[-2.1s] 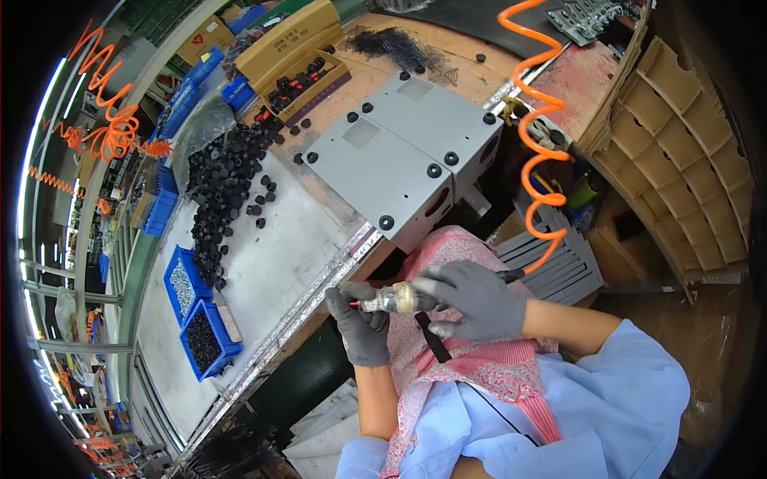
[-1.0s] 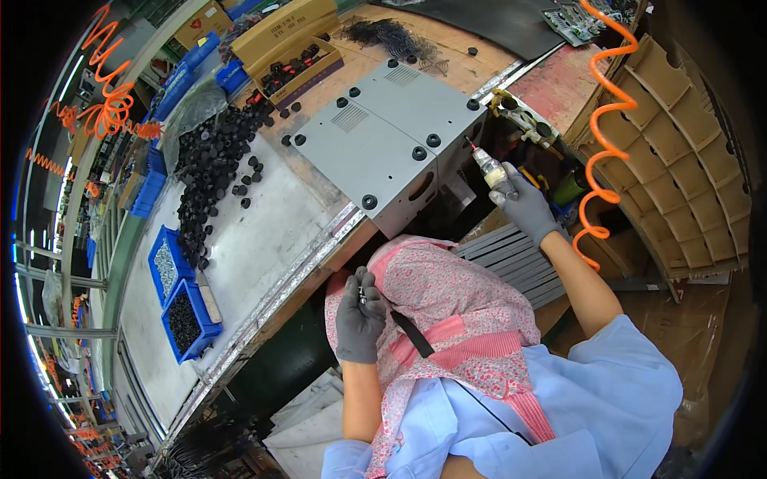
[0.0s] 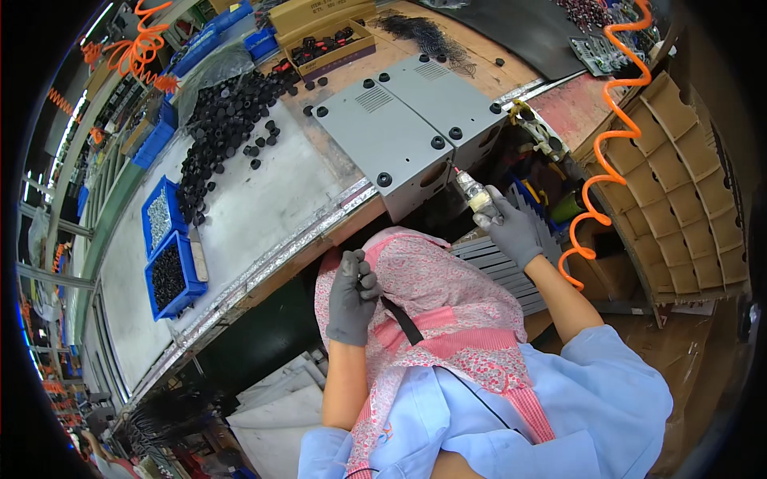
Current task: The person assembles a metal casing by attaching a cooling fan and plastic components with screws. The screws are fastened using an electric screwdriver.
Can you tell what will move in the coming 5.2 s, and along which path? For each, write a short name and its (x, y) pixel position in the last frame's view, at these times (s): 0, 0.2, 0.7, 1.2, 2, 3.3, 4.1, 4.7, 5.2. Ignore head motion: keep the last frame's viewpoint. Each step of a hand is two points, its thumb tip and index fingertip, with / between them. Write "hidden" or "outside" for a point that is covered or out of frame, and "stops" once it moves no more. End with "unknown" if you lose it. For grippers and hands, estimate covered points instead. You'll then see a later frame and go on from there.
powered screwdriver with orange coiled hose: (479, 200) (478, 195) (461, 245) (472, 250) (475, 242) (492, 183) (446, 246) (446, 248) (434, 236)
left hand: (344, 253)/(358, 255) (344, 238)/(366, 243) (373, 215)/(395, 224) (396, 204)/(413, 216) (424, 200)/(436, 207) (419, 220)/(431, 216) (388, 209)/(405, 212) (399, 205)/(414, 203) (386, 194)/(417, 198)
right hand: (478, 218)/(489, 187) (479, 216)/(489, 183) (464, 265)/(467, 221) (474, 282)/(477, 235) (483, 278)/(484, 230) (498, 216)/(512, 181) (466, 282)/(467, 234) (467, 277)/(466, 243) (452, 264)/(457, 230)

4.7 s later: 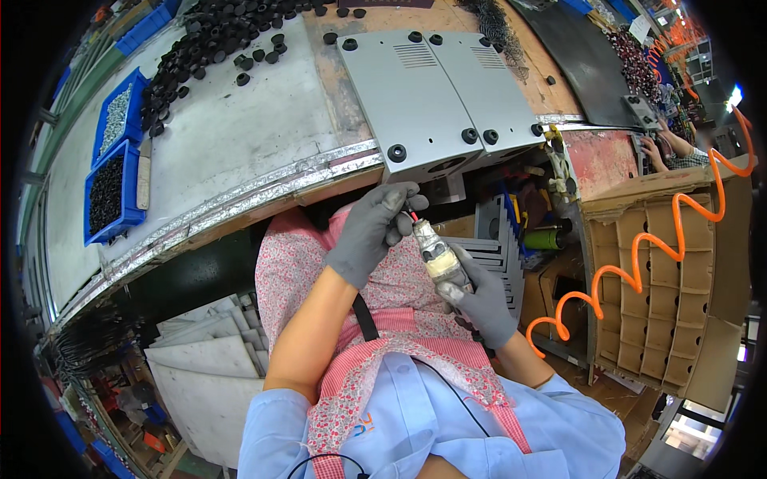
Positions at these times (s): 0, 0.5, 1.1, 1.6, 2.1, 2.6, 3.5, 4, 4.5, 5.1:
powered screwdriver with orange coiled hose: (440, 260) (431, 243) (423, 238) (531, 211) (578, 150) (587, 146) stops
grey L-shaped metal casing: (413, 104) (413, 104) (413, 104) (413, 104) (413, 104) (413, 104) (413, 104) (413, 104) (361, 93) (385, 81)
grey L-shaped metal casing: (488, 95) (488, 95) (488, 95) (488, 95) (488, 95) (488, 95) (488, 95) (488, 95) (485, 109) (491, 75)
left hand: (397, 186)/(411, 187) (385, 167)/(415, 182) (383, 166)/(412, 178) (381, 182)/(396, 184) (373, 200)/(390, 188) (227, 165)/(249, 157) (394, 202)/(410, 195) (401, 190)/(407, 184) (351, 141)/(349, 119) (388, 146)/(392, 124)
right hand: (443, 290)/(450, 250) (430, 270)/(444, 232) (420, 265)/(440, 226) (518, 234)/(540, 201) (578, 151)/(577, 144) (466, 131)/(469, 108) (512, 129)/(490, 120) (516, 153)/(503, 151) (546, 137)/(508, 117) (432, 133)/(458, 110)

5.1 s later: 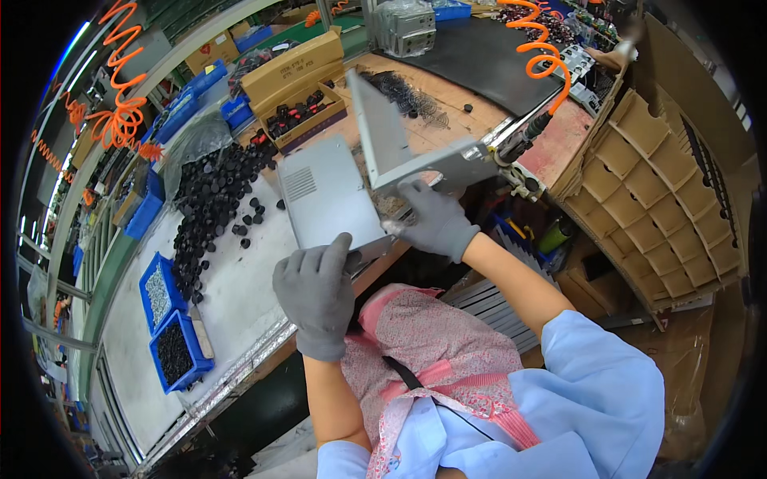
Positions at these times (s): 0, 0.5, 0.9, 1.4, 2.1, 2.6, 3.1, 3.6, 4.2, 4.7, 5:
grey L-shaped metal casing: (332, 210) (329, 207) (325, 206) (323, 210) (327, 203) (324, 205) (326, 205) (321, 210) (311, 219) stops
grey L-shaped metal casing: (407, 150) (369, 154) (386, 136) (382, 155) stops
black cooling fan with red wire: hidden hidden hidden hidden hidden hidden (692, 158) (693, 93) (403, 206) (419, 241) (444, 150)
black cooling fan with red wire: hidden hidden hidden hidden hidden hidden (697, 166) (699, 116) (402, 246) (417, 268) (395, 264)
left hand: (352, 255)/(344, 242) (340, 214)/(335, 206) (332, 212)/(325, 203) (326, 206)/(320, 198) (332, 199)/(319, 186) (330, 202)/(317, 187) (332, 201)/(319, 187) (330, 206)/(317, 190) (416, 266)/(407, 215) (437, 294)/(397, 217) (404, 272)/(392, 246)
right hand: (387, 223)/(401, 193) (385, 201)/(385, 190) (403, 174)/(401, 166) (399, 206)/(396, 201) (710, 177)/(706, 169) (698, 173)/(694, 152) (695, 177)/(699, 163) (723, 102)/(708, 90) (415, 249)/(398, 176) (452, 285)/(413, 227) (454, 157)/(443, 131)

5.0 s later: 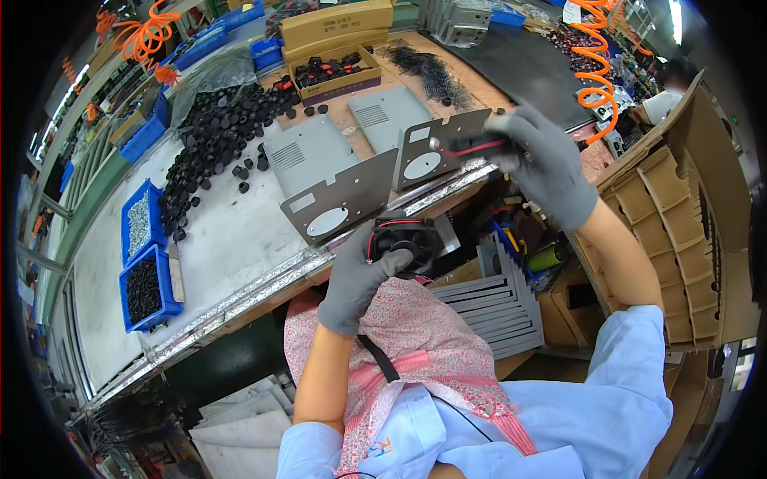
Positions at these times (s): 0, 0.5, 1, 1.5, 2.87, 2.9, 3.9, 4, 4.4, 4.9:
grey L-shaped metal casing: (324, 180) (324, 180) (324, 180) (324, 180) (324, 180) (324, 180) (324, 180) (324, 180) (321, 183) (296, 171)
grey L-shaped metal casing: (410, 134) (410, 134) (410, 134) (410, 134) (410, 134) (410, 134) (410, 134) (410, 134) (396, 133) (366, 127)
black cooling fan with red wire: (479, 146) (469, 99) (446, 104) (457, 101) hidden hidden (419, 166) (419, 166) (416, 165) (383, 154)
black cooling fan with red wire: (404, 245) (362, 263) (366, 274) (367, 276) (336, 230) (332, 225) (331, 219) (331, 219) (333, 228) (303, 210)
left hand: (413, 256)/(404, 226) (373, 269)/(366, 244) (373, 278)/(365, 255) (370, 275)/(367, 260) (335, 246)/(324, 224) (322, 242)/(312, 222) (318, 234)/(273, 202) (328, 229)/(283, 190) (340, 238)/(323, 212) (311, 222)/(290, 203)
right hand: (495, 155)/(494, 127) (500, 99)/(480, 93) (459, 101)/(442, 96) (474, 87)/(453, 83) (379, 232)/(343, 206) (376, 223)/(337, 198) (368, 130)/(361, 116) (404, 135)/(393, 109) (422, 148)/(409, 141) (399, 134)/(376, 110)

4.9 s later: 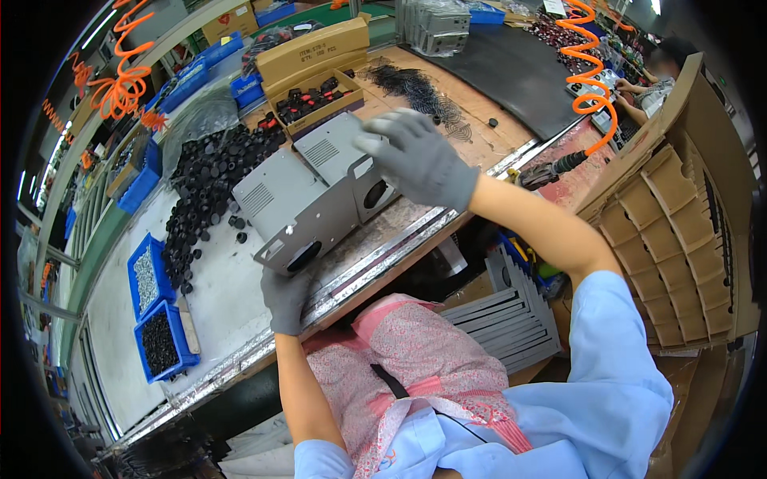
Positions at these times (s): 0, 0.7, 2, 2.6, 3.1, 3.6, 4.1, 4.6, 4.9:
black cooling fan with red wire: (303, 255) (299, 276) (300, 277) (305, 279) (302, 275) (301, 272) (304, 264) stops
pile of black wire fan grilles: (413, 91) (413, 91) (412, 82) (410, 87) (426, 101) (442, 120) (440, 116) (429, 112) (429, 112)
round black wire fan grille: hidden hidden hidden hidden hidden hidden hidden (474, 145) (452, 165)
round black wire fan grille: hidden hidden hidden hidden hidden hidden hidden (477, 148) (454, 167)
left hand: (313, 264)/(290, 247) (315, 279)/(290, 262) (314, 281)/(291, 263) (316, 289)/(299, 274) (313, 285)/(299, 273) (315, 275)/(291, 258) (317, 268)/(292, 251) stops
right hand: (389, 169)/(360, 150) (440, 136)/(463, 119) (400, 81)/(408, 77) (390, 83)/(400, 56) (401, 94)/(404, 74) (437, 115)/(442, 90) (462, 147)/(481, 105) (465, 146)/(470, 113) (434, 179)/(456, 138)

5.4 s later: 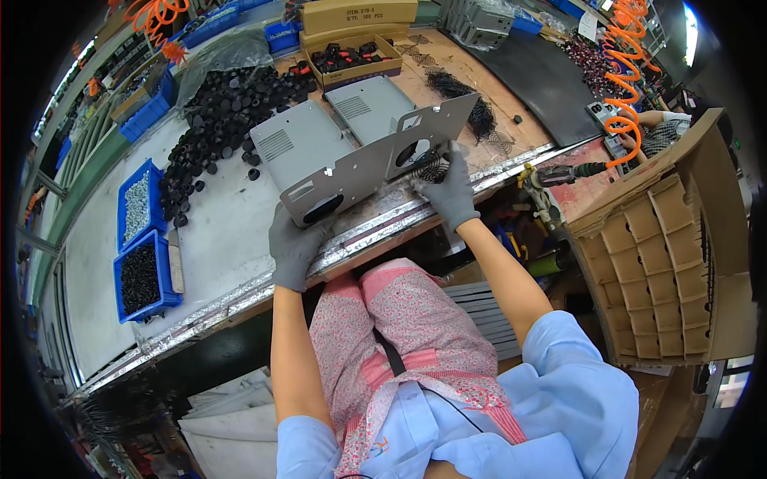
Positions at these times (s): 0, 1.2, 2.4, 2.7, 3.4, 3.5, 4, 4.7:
powered screwdriver with orange coiled hose: (554, 175) (554, 175) (548, 172) (553, 172) (415, 293) (394, 303) (364, 310) (372, 310)
round black wire fan grille: (429, 170) (329, 222) (329, 229) stops
handful of small black screws: hidden hidden (142, 261) (134, 274) (130, 284) (137, 288) (231, 287) (308, 272)
left hand: (332, 215)/(308, 192) (298, 243)/(277, 217) (151, 253)/(147, 263) (119, 263)/(132, 263) (119, 279)/(129, 279) (124, 283)/(133, 281) (213, 285)/(226, 274) (279, 261)/(305, 259)
right hand: (414, 182)/(451, 139) (343, 219)/(346, 211) (550, 180)/(551, 165) (565, 188)/(560, 171) (453, 310)/(425, 264) (433, 324)/(407, 275) (396, 335)/(382, 287) (393, 343)/(388, 291)

